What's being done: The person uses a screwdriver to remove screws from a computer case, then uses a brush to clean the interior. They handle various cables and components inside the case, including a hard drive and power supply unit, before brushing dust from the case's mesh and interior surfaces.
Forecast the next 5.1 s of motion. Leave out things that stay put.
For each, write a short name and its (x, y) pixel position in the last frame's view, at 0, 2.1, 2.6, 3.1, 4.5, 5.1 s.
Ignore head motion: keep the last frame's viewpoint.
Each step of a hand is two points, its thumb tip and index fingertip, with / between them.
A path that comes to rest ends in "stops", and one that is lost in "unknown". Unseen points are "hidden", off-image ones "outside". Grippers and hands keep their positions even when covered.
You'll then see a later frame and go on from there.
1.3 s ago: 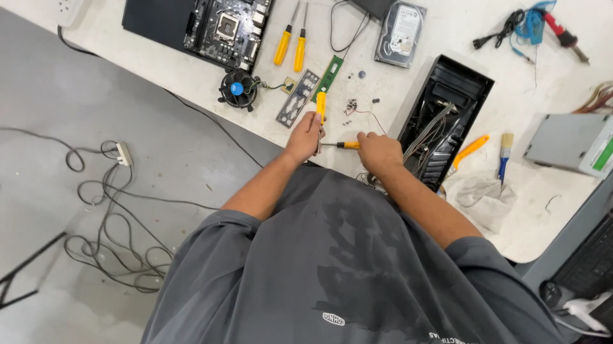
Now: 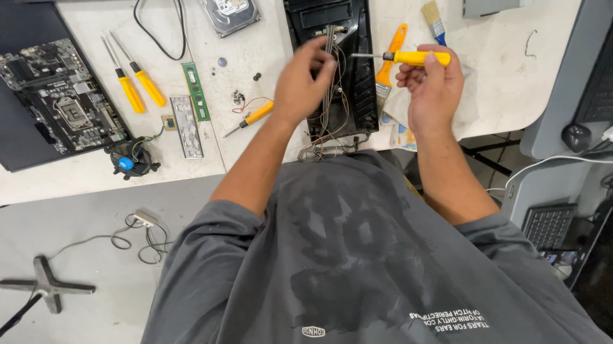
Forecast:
small yellow screwdriver with silver shaft: (407, 58) hidden hidden hidden (259, 134) hidden
small yellow screwdriver with black collar: (253, 117) (253, 117) (253, 117) (253, 117) (219, 144) (200, 126)
black computer case front panel with wires: (335, 67) hidden hidden (331, 77) (321, 66) (321, 66)

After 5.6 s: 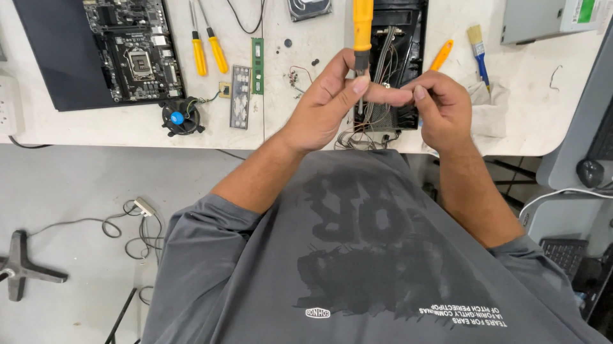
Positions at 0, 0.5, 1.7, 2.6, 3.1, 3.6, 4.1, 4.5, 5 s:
small yellow screwdriver with black collar: (362, 40) (370, 88) (433, 66) (441, 35) (428, 27) (421, 22) (415, 24) (410, 26) (416, 25)
left hand: (365, 82)/(365, 82) (348, 124)/(343, 116) (378, 56)/(382, 29) (388, 43)/(386, 23) (386, 44)/(386, 24) (388, 42)/(387, 24) (389, 42)/(388, 27) (386, 37)/(390, 22) (383, 35)/(389, 22)
right hand: (416, 87)/(406, 93) (379, 78)/(370, 72) (452, 46)/(438, 55) (455, 22)/(448, 28) (436, 14)/(430, 22) (418, 18)/(419, 18) (416, 26)/(430, 35) (416, 26)/(408, 18) (411, 16)/(417, 18)

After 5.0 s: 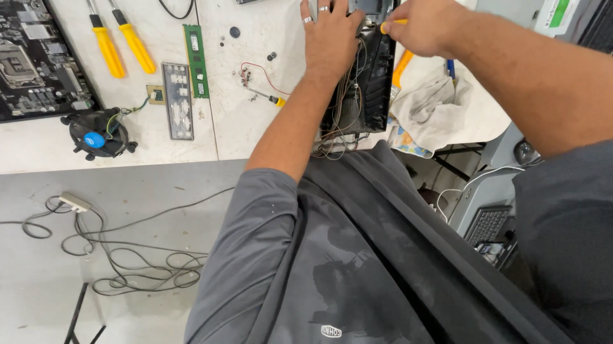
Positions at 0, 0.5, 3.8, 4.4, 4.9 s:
small yellow screwdriver with black collar: (390, 27) (383, 31) (387, 40) (375, 37) (397, 29)
right hand: (386, 23)/(392, 20) (411, 31)/(382, 26) (391, 39)/(388, 38) (381, 59)/(364, 34) (395, 34)/(389, 29)

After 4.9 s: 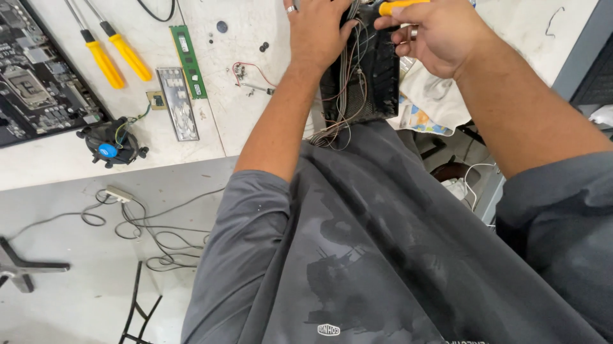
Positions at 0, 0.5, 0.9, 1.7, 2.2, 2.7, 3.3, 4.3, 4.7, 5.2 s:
small yellow screwdriver with black collar: (395, 8) (439, 63) (444, 105) (465, 94) (469, 76) (477, 73) (478, 50) (504, 66) (474, 45) (467, 54)
black computer case front panel with wires: (362, 46) (362, 47) (357, 49) (368, 54) (372, 48) (369, 50) (383, 55) (385, 70) (387, 74) (364, 66)
left hand: (353, 21)/outside (362, 30)/(354, 11) (357, 16)/(363, 1) (362, 18)/outside (358, 13)/(359, 7) (352, 15)/(352, 9) (367, 24)/(365, 12) (380, 65)/(361, 47) (373, 77)/(364, 68) (350, 111)/(345, 97)
right hand: (393, 14)/(386, 8) (427, 55)/(414, 46) (430, 90)/(428, 76) (440, 80)/(437, 67) (441, 73)/(436, 53) (446, 71)/(440, 52) (446, 52)/(439, 36) (471, 62)/(471, 43) (441, 40)/(443, 18) outside

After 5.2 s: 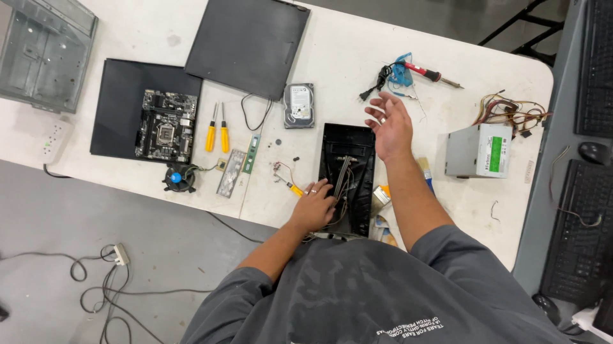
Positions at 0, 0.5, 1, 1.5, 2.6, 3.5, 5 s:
small yellow screwdriver with black collar: (403, 183) (389, 182) stops
large long yellow-handled screwdriver: hidden hidden hidden (339, 108) (410, 176) (370, 159) (363, 158)
black computer case front panel with wires: (347, 179) (342, 179) (340, 179) (340, 190) (344, 174) stops
left hand: (334, 211)/(334, 201) (331, 204)/(332, 197) (332, 204)/(332, 198) (340, 122)/(323, 101) (346, 168)/(344, 158) stops
right hand: (390, 104)/(382, 96) (361, 126)/(354, 119) (361, 115)/(354, 106) (400, 101)/(387, 79) (418, 171)/(419, 170) (372, 153)/(373, 157) (363, 151)/(365, 155)

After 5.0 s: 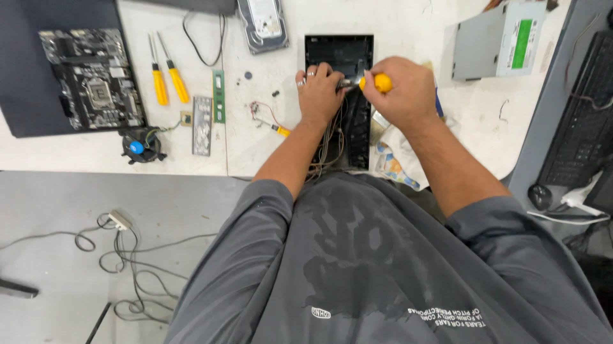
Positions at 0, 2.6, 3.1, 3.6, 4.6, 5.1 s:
large long yellow-handled screwdriver: (369, 83) (362, 86) (365, 82) (368, 79) (463, 107) (433, 134)
right hand: (368, 74)/(371, 79) (367, 97)/(352, 73) unknown

